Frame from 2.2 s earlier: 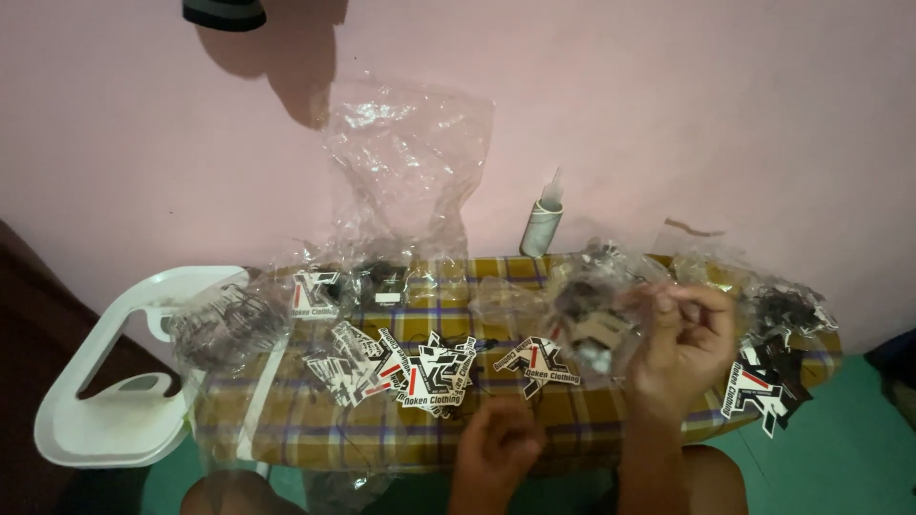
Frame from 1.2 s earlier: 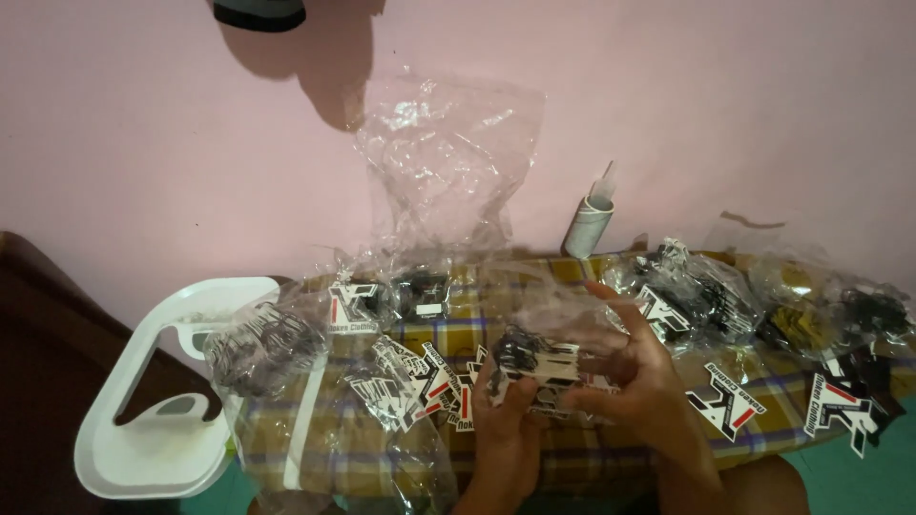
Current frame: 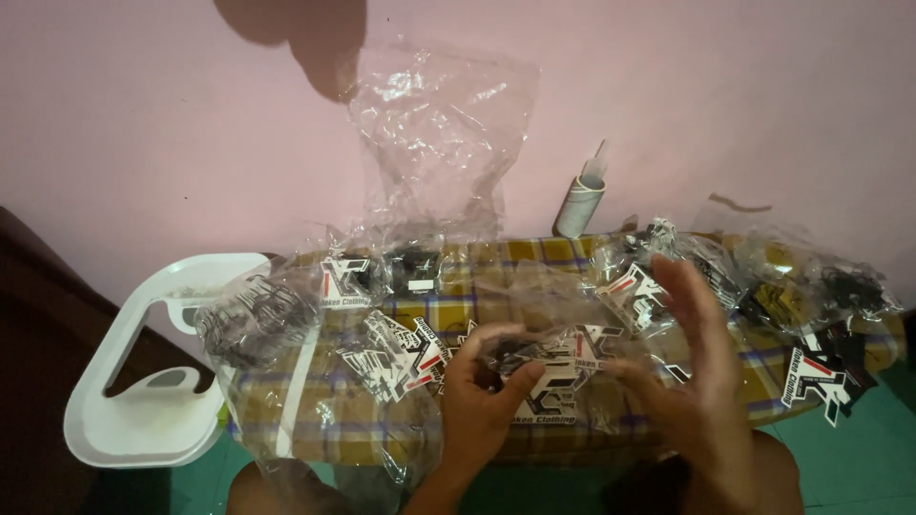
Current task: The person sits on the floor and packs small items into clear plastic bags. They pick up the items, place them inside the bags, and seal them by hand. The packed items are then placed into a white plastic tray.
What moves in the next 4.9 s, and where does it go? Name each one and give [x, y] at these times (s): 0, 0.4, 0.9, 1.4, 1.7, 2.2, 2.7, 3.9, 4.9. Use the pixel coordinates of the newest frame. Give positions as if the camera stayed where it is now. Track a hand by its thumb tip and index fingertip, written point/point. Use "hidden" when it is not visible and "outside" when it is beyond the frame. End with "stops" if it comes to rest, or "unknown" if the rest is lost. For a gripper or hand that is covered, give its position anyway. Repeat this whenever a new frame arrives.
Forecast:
left hand: [541, 364]/[526, 336] [512, 357]/[515, 348] [481, 338]/[446, 302] [496, 345]/[468, 347] [478, 342]/[479, 320] [495, 356]/[493, 357] [551, 441]/[535, 349] [563, 386]/[540, 362] [528, 378]/[506, 385]
right hand: [610, 364]/[684, 258] [611, 334]/[598, 335] [602, 334]/[627, 329] [607, 349]/[595, 331] [604, 361]/[593, 348] [611, 372]/[590, 359] [598, 363]/[588, 352] [556, 379]/[555, 318] [565, 396]/[554, 363]

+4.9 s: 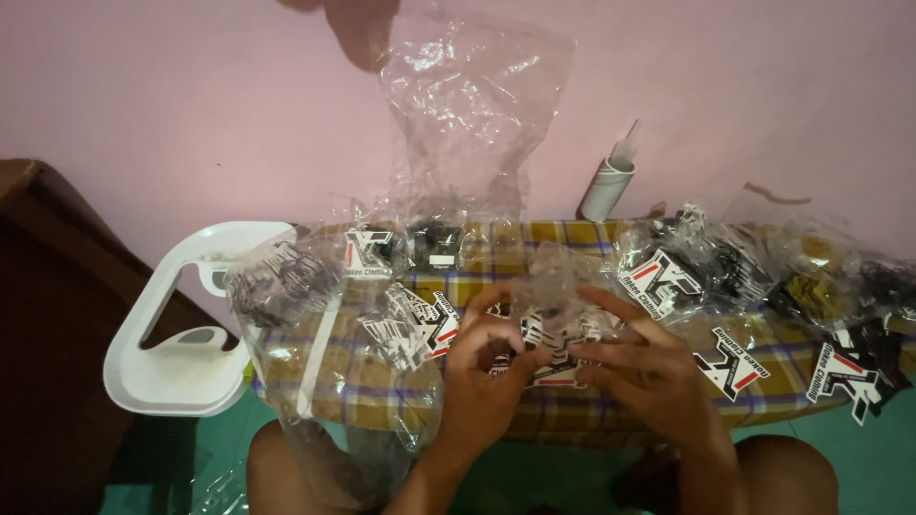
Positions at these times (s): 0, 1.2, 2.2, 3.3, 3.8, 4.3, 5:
small clear bag of clothing tags: [551, 332] [568, 342] [570, 344] [572, 341] [557, 323] [576, 352] [556, 334]
left hand: [546, 349]/[523, 356] [559, 371]/[543, 316] [566, 379]/[553, 318] [534, 380]/[473, 267] [565, 356]/[535, 308] [591, 387]/[550, 321] [564, 353]/[546, 311]
right hand: [581, 372]/[572, 339] [588, 384]/[594, 312] [597, 374]/[586, 325] [574, 382]/[580, 324] [607, 370]/[610, 259] [682, 326]/[720, 240] [627, 322]/[622, 315]

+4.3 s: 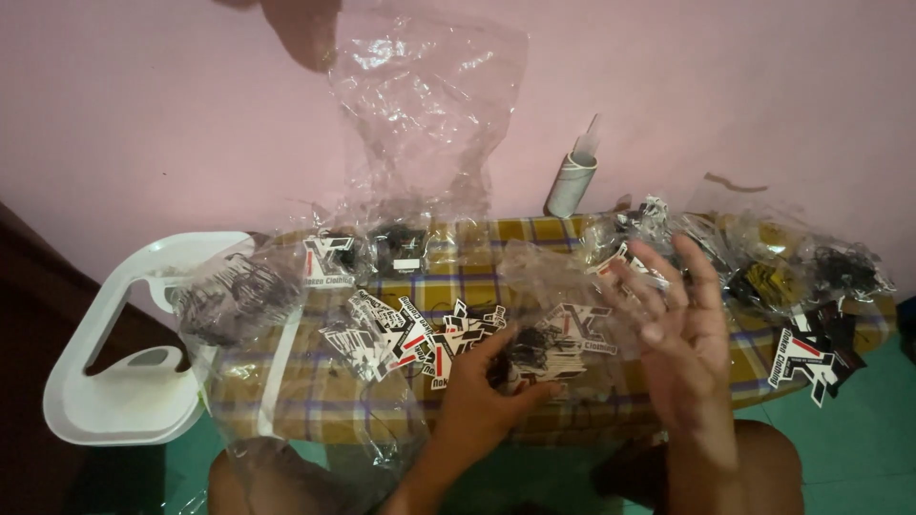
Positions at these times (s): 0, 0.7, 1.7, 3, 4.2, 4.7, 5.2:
small clear bag of clothing tags: [544, 355] [522, 339] [517, 370] [536, 350] [536, 372] [540, 373] [546, 376]
left hand: [559, 391]/[518, 324] [529, 360]/[511, 315] [557, 403]/[497, 322] [545, 396]/[513, 328] [534, 401]/[514, 345] [512, 403]/[511, 354] [523, 403]/[532, 348]
right hand: [644, 325]/[678, 236] [593, 322]/[588, 315] [532, 399]/[524, 353] [596, 367]/[587, 320] [572, 401]/[568, 349] [560, 410]/[548, 331] [550, 403]/[540, 353]

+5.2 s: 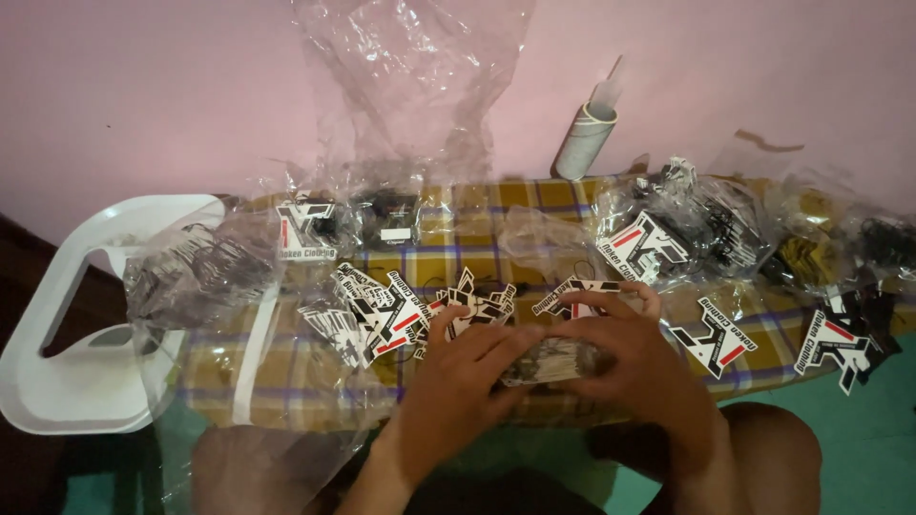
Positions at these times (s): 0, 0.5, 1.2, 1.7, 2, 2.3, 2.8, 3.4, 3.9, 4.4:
small clear bag of clothing tags: [552, 360] [549, 329] [533, 345] [529, 343] [525, 342] [525, 330] [528, 342] [532, 344] [549, 344] [493, 444]
left hand: [526, 389]/[539, 332] [531, 365]/[508, 310] [557, 382]/[516, 298] [547, 365]/[526, 304] [538, 348]/[510, 286] [536, 334]/[512, 285] [526, 334]/[518, 298] [509, 320]/[515, 310] [548, 350]/[534, 332] outside/[398, 435]
right hand: [555, 387]/[546, 334] [600, 403]/[583, 276] [550, 368]/[547, 320] [554, 362]/[559, 304] [546, 368]/[555, 310] [549, 371]/[574, 339] [546, 374]/[548, 316] [545, 374]/[542, 323] [549, 370]/[541, 332] [520, 474]/[508, 398]

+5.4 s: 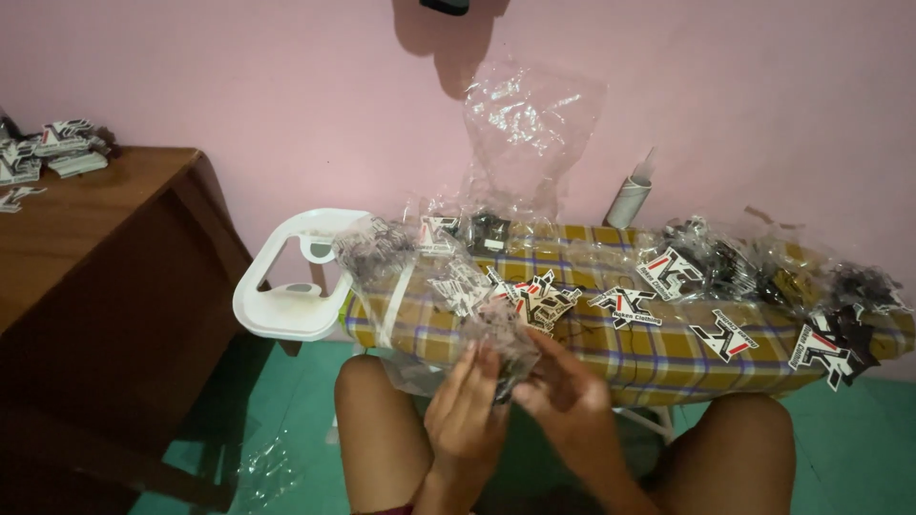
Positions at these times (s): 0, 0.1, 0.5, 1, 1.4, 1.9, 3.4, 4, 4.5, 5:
small clear bag of clothing tags: [504, 351] [507, 352] [510, 345] [449, 352] [442, 266] [438, 232] [405, 236] stops
large clear bag of bundled tags: [396, 286] [396, 286] [396, 286] [394, 287] [405, 281] [423, 277] [413, 277] [417, 280] [417, 281] [420, 288]
left hand: [499, 387]/[486, 351] [507, 393]/[492, 350] [508, 429]/[512, 353] [420, 339]/[415, 300] [440, 285]/[439, 280] [396, 205]/[379, 210] [396, 183]/[418, 196] [392, 184]/[413, 199] [379, 181]/[391, 208] [378, 237]/[380, 231]
right hand: [514, 391]/[520, 335] [507, 392]/[519, 335] [509, 366]/[519, 339] [456, 367]/[455, 337] [424, 292]/[438, 264] [419, 247]/[433, 214] [401, 246]/[400, 214] [392, 238]/[387, 202] [391, 234]/[383, 210] [412, 251]/[403, 231]

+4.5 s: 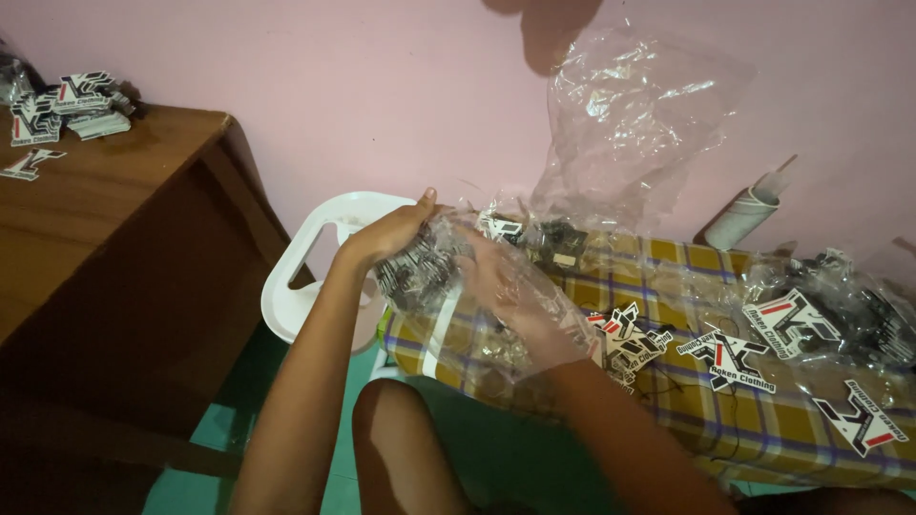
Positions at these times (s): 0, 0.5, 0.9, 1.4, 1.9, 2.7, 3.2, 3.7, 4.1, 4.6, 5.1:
small clear bag of clothing tags: [458, 255] [454, 254] [453, 251] [461, 254] [473, 261] [477, 263] [516, 285] [510, 287] [493, 283] [494, 268] [498, 272]
large clear bag of bundled tags: [464, 289] [466, 296] [464, 297] [467, 298] [477, 311] [474, 312] [478, 317] [484, 316] [481, 315] [488, 296] [494, 296]
left hand: [437, 185]/[445, 211] [429, 251]/[431, 240] [404, 223]/[417, 223] [392, 292]/[392, 238] [442, 288]/[419, 235] [441, 266]/[416, 237] [428, 261]/[421, 238] [474, 311]/[471, 248] [471, 304]/[484, 266] [469, 286]/[476, 248] [472, 291]/[478, 239]
right hand: [446, 251]/[437, 217] [467, 269]/[458, 241] [460, 258]/[458, 235] [467, 249]/[457, 230] [481, 260]/[468, 239] [485, 303]/[487, 260] [539, 286]/[524, 270] [538, 281]/[524, 276] [527, 274]/[508, 281] [521, 289]/[524, 277] [503, 279]/[517, 269]

